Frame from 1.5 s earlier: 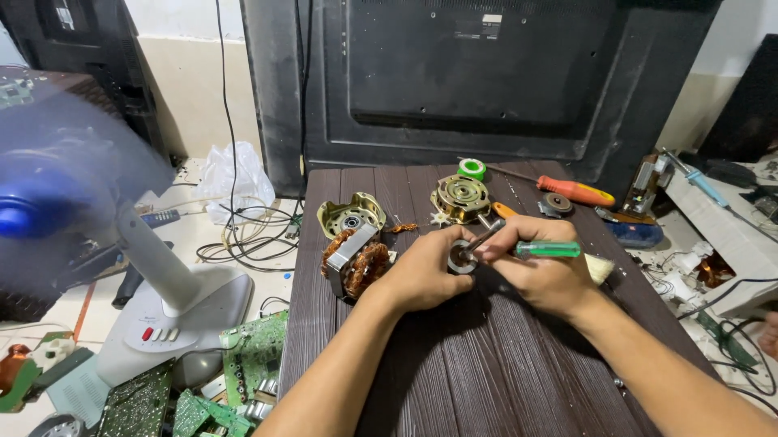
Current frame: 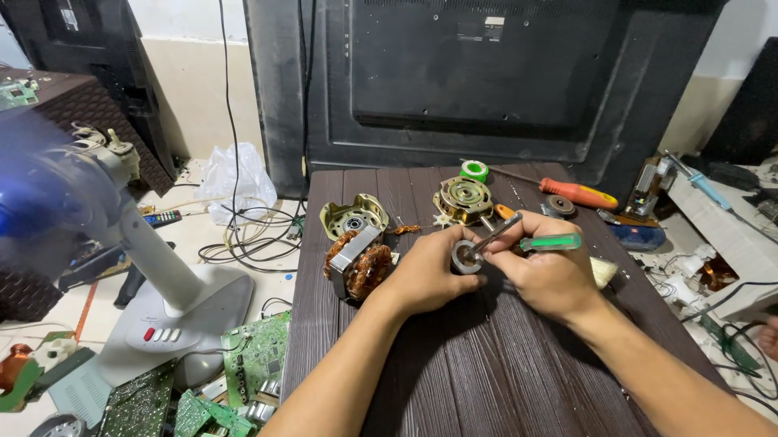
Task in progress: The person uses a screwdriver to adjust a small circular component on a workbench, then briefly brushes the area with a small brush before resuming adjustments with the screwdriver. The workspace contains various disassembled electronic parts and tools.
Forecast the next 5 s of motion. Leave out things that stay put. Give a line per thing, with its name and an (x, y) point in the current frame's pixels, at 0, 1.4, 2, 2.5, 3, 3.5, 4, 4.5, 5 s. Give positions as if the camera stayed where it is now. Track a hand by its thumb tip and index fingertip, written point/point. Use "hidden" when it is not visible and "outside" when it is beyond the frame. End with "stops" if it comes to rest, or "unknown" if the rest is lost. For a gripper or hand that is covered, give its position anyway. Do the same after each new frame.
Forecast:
left hand: (476, 283)/(482, 248) (482, 281)/(468, 247) stops

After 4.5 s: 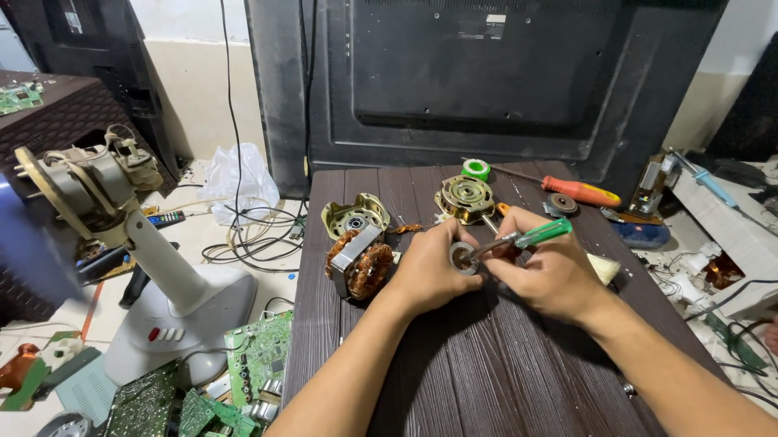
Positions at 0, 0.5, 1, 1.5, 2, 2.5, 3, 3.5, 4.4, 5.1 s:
left hand: (486, 282)/(470, 249) (487, 283)/(471, 250) (485, 282)/(473, 248) (485, 283)/(471, 249) (486, 283)/(471, 249) (484, 284)/(471, 251) (485, 284)/(471, 251) (486, 286)/(473, 251) (481, 282)/(468, 248) (480, 299)/(483, 267)
right hand: (490, 258)/(498, 254) (487, 258)/(498, 255) (488, 261)/(498, 258) (489, 262)/(498, 256) (484, 257)/(497, 255) (480, 262)/(491, 263) (479, 267)/(493, 263) (486, 263)/(498, 259) (473, 266)/(492, 259) (485, 259)/(497, 258)

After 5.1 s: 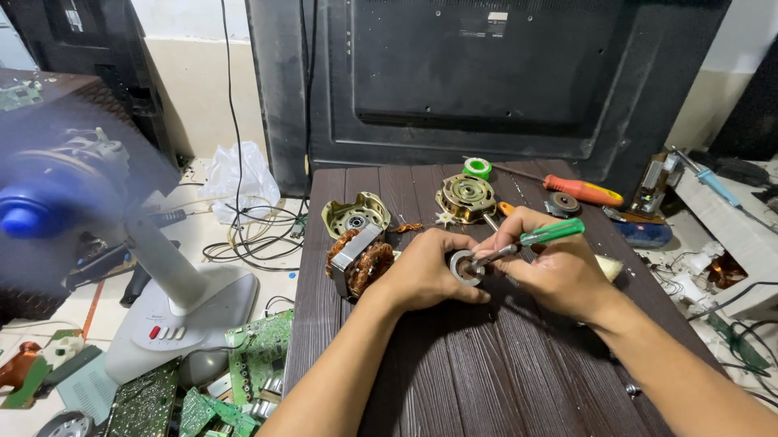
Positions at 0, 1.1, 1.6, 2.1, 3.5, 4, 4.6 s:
green-handled screwdriver: (537, 237) (533, 226) (536, 220) (534, 228) (536, 216) (531, 221) (536, 230)
left hand: (481, 298)/(484, 266) (490, 312)/(489, 282) stops
right hand: (486, 258)/(498, 257) (476, 255)/(494, 253) (481, 256)/(496, 253) (484, 258)/(499, 257) (511, 229)/(499, 246) (494, 253)/(499, 232) (489, 263)/(500, 246)

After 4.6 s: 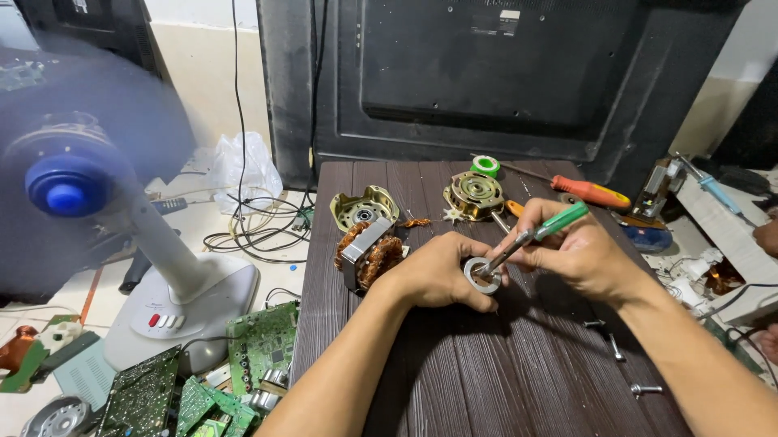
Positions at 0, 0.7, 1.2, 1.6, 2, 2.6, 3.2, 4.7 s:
metal motor rotor with shaft: (483, 274) (481, 276) (480, 276) (483, 269) (476, 262) (477, 266) (473, 266) (470, 250)
left hand: (496, 309)/(497, 282) (498, 314)/(503, 288) (493, 312)/(499, 285) (498, 303)/(499, 275) (492, 292)/(485, 265) (487, 298)/(486, 272) (489, 297)/(485, 274) (496, 277)/(479, 249)
right hand: (498, 259)/(510, 242) (495, 259)/(510, 243) (493, 257)/(508, 250) (514, 252)/(523, 240) (506, 248)/(527, 238) (505, 252)/(522, 243) (493, 251)/(508, 250) (503, 244)/(525, 235)

